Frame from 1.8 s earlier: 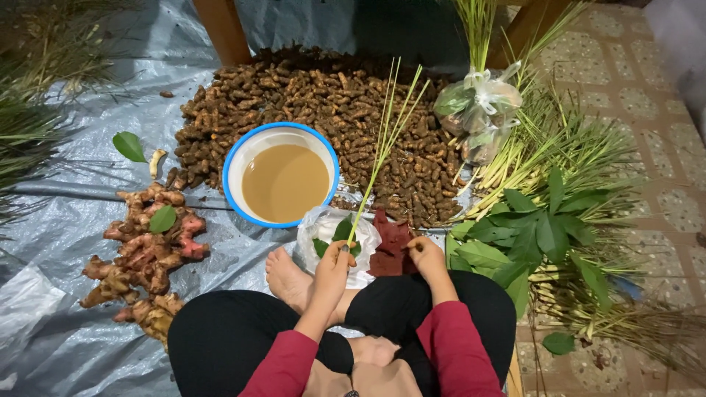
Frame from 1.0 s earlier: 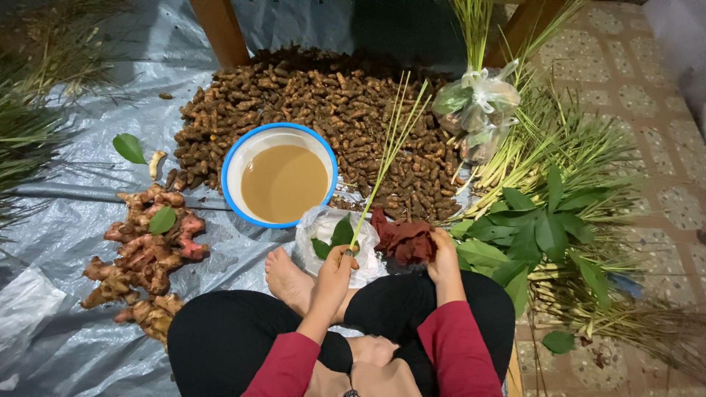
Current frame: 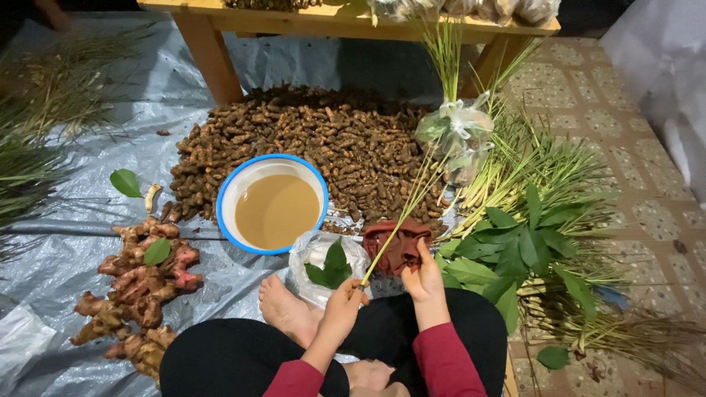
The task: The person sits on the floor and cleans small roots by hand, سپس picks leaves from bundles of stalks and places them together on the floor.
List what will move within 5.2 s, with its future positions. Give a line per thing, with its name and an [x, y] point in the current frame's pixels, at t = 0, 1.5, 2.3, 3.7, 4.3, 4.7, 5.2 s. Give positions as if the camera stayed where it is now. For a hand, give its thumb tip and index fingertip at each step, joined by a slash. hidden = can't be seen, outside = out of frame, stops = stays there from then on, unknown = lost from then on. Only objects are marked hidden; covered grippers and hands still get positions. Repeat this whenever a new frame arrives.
lemongrass stalk: [408, 205] [400, 254] [378, 261] [395, 213] [348, 230] [318, 226] [295, 237]
dark red cloth: [397, 246] [402, 247] [413, 230] [379, 245] [362, 260] [357, 270] [358, 277]
left hand: [356, 290]/[369, 285] [332, 314]/[338, 321] [313, 320]/[316, 333] [352, 278]/[359, 286] [345, 234]/[342, 236] [336, 234]/[336, 230] [315, 242]/[313, 244]
right hand: [421, 239]/[407, 227] [417, 234]/[410, 229] [422, 212]/[419, 211] [382, 235]/[382, 229] [352, 258]/[348, 251] [350, 269]/[343, 261] [350, 279]/[344, 270]

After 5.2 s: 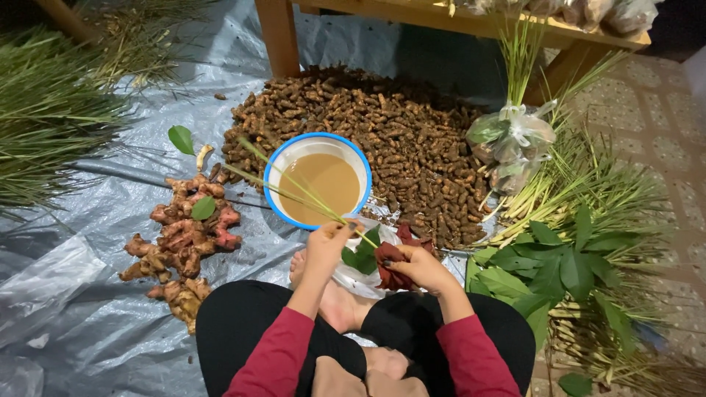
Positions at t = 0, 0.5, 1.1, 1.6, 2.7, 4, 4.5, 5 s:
lemongrass stalk: [334, 217] [298, 215] [260, 228] [291, 240] [293, 247] [279, 251] stops
lemongrass stalk: hidden hidden hidden hidden hidden hidden [506, 201] [434, 174]
dark red cloth: [393, 266] [395, 265] [421, 258] [464, 255] [456, 256] [476, 231] [442, 246] [415, 273]
left hand: [357, 224]/[354, 226] [337, 221]/[338, 218] [304, 227]/[306, 224] [325, 238]/[324, 239] [317, 261]/[314, 263] [366, 257]/[371, 258] [396, 246]/[405, 242] [423, 240]/[421, 232]
right hand: [385, 266]/[380, 257] [386, 268]/[379, 257] [415, 258]/[412, 246] [479, 242]/[480, 238] [464, 243]/[468, 231] [502, 212]/[491, 221] [461, 234]/[462, 238] [421, 259]/[414, 262]

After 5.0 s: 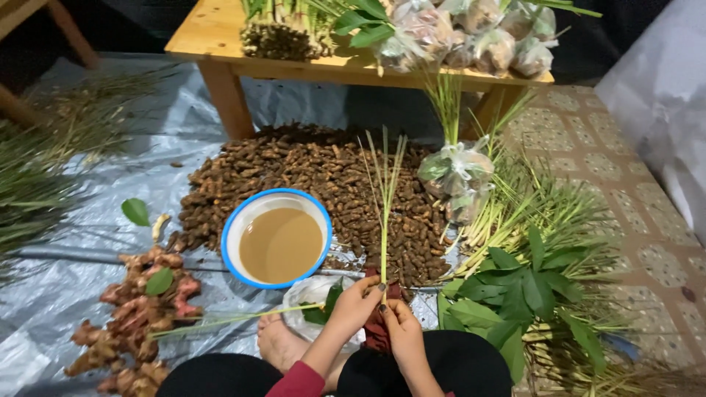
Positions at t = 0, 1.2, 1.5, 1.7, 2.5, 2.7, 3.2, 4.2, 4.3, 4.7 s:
lemongrass stalk: [385, 221] [388, 260] [384, 270] [380, 288] [360, 315] [333, 319] [350, 261] [317, 283] [308, 279] [281, 279]
dark red cloth: [381, 322] [370, 302] [369, 302] [374, 297] [393, 280] [410, 279] [363, 309] [351, 316] [354, 314] [361, 310]
left hand: [380, 287]/[380, 279] [356, 336]/[367, 331] [343, 347]/[359, 345] [335, 355]/[351, 355] [290, 382]/[294, 395] [276, 379]/[274, 395] [321, 337]/[338, 330] [327, 288]/[333, 295] [318, 285]/[328, 290] [295, 277]/[305, 281]
right hand: [385, 306]/[379, 310] [380, 293]/[379, 282] [380, 286]/[383, 288] [387, 276]/[386, 277] [412, 257]/[407, 257] [431, 259]/[434, 254] [378, 291]/[369, 286] [351, 316]/[345, 306] [355, 313]/[351, 304] [363, 314]/[360, 303]

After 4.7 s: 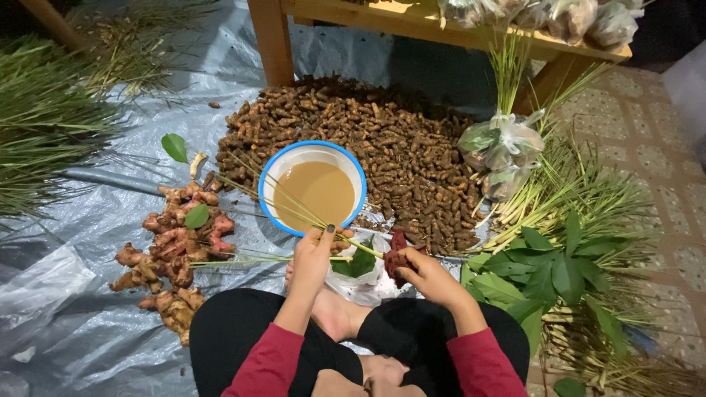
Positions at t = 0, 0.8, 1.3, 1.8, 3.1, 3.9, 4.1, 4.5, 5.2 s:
lemongrass stalk: [272, 260] [272, 260] [278, 254] [277, 267] [292, 247] [296, 245] stops
lemongrass stalk: [320, 225] [285, 248] [290, 249] [293, 259] [352, 227] [348, 237] [345, 237] [342, 237] [336, 241]
dark red cloth: [397, 264] [431, 276] stops
thin plastic bag with leaves and roots: [359, 268] [359, 268] [350, 263] [354, 264] [337, 262] [340, 259] [340, 257] [334, 258] [330, 261]
left hand: [334, 225]/[342, 230] [304, 245]/[314, 245] [319, 254]/[323, 250] [324, 262]/[317, 262] [343, 263]/[343, 243] [324, 255]/[320, 257] [325, 257]/[324, 252] [320, 249]/[317, 247] [323, 244]/[315, 254]
right hand: [396, 269]/[393, 259] [398, 248]/[403, 258] [397, 270]/[394, 269] [394, 277]/[397, 261] [353, 263]/[358, 256] [370, 253]/[369, 238] [382, 245]/[379, 235] [374, 250]/[369, 243] [383, 243]/[384, 228]

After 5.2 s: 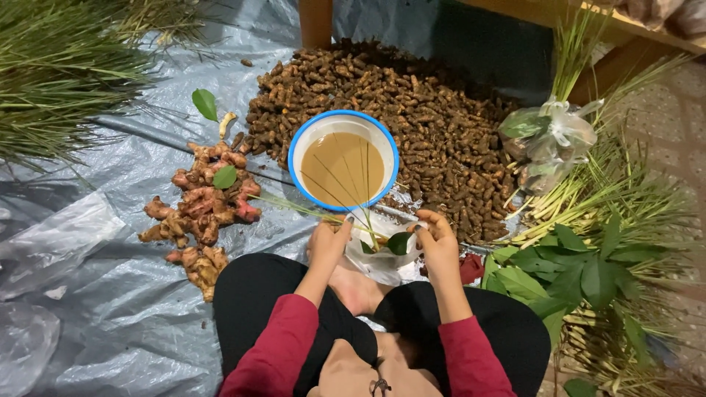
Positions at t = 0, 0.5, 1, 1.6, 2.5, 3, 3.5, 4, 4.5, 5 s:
lemongrass stalk: [329, 218] [358, 208] [376, 201] [353, 211] [352, 221] [346, 218] [351, 220] [341, 219] [344, 228] [349, 222]
lemongrass stalk: [367, 221] [371, 211] [381, 205] [364, 211] [371, 218] [364, 214] [365, 214] [363, 217] [367, 221] [370, 219]
thin plastic bag with leaves and roots: [382, 247] [386, 248] [382, 252] [391, 250] [391, 254] [389, 253] [384, 249] [387, 255] [385, 257] [386, 261]
left hand: [353, 221]/[342, 231] [371, 237]/[364, 231] [384, 254]/[377, 250] [381, 229]/[381, 236] [389, 240]/[394, 241] [379, 234]/[379, 232] [383, 243]/[381, 241] [384, 246]/[385, 244] [384, 248]/[375, 246] [379, 253]/[387, 242]
right hand: [418, 228]/[420, 212] [410, 235]/[408, 221] [388, 239]/[382, 229] [417, 240]/[407, 232] [407, 242]/[398, 232] [398, 245]/[400, 242] [384, 251]/[390, 225] [390, 247]/[390, 238] [394, 249]/[392, 243] [391, 249]/[389, 244]

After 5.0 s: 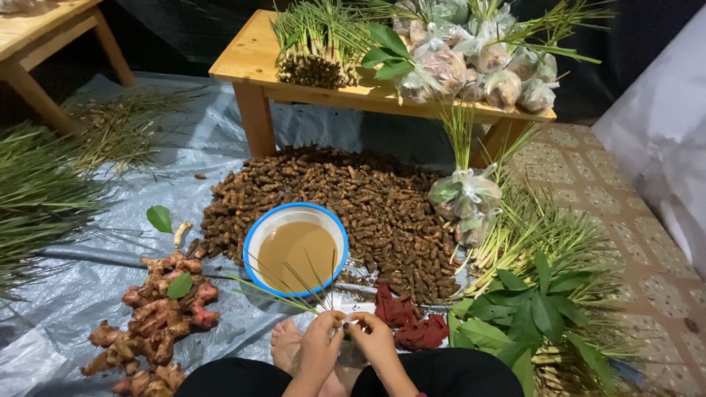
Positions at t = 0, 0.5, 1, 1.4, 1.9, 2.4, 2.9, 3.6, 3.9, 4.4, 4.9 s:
lemongrass stalk: [306, 307] [314, 300] [318, 293] [317, 298] [307, 312] [317, 303] [327, 295] hidden hidden hidden hidden
lemongrass stalk: [325, 300] [333, 299] [340, 295] [341, 299] [332, 310] [337, 303] [342, 297] hidden hidden hidden hidden
thin plastic bag with leaves and roots: [347, 340] [350, 337] [348, 337] [345, 335] [341, 337] [338, 333] [342, 335] [340, 329] [343, 331] [345, 322] [344, 316]
left hand: [339, 332]/[345, 319] [337, 335]/[333, 341] [322, 344]/[324, 340] [323, 333]/[325, 331] [323, 328]/[321, 336] [318, 327]/[318, 322] [320, 329]/[321, 326] [330, 331]/[330, 323] [326, 325]/[323, 328] [305, 309]/[298, 321] [355, 338]/[350, 320]
right hand: [350, 325]/[348, 321] [358, 315]/[359, 317] [370, 307]/[366, 312] [365, 316]/[364, 311] [353, 317]/[357, 322] [362, 317]/[367, 315] [362, 310]/[368, 315] [353, 305]/[363, 315] [364, 306]/[366, 308] [378, 307]/[378, 312] [346, 330]/[357, 317]

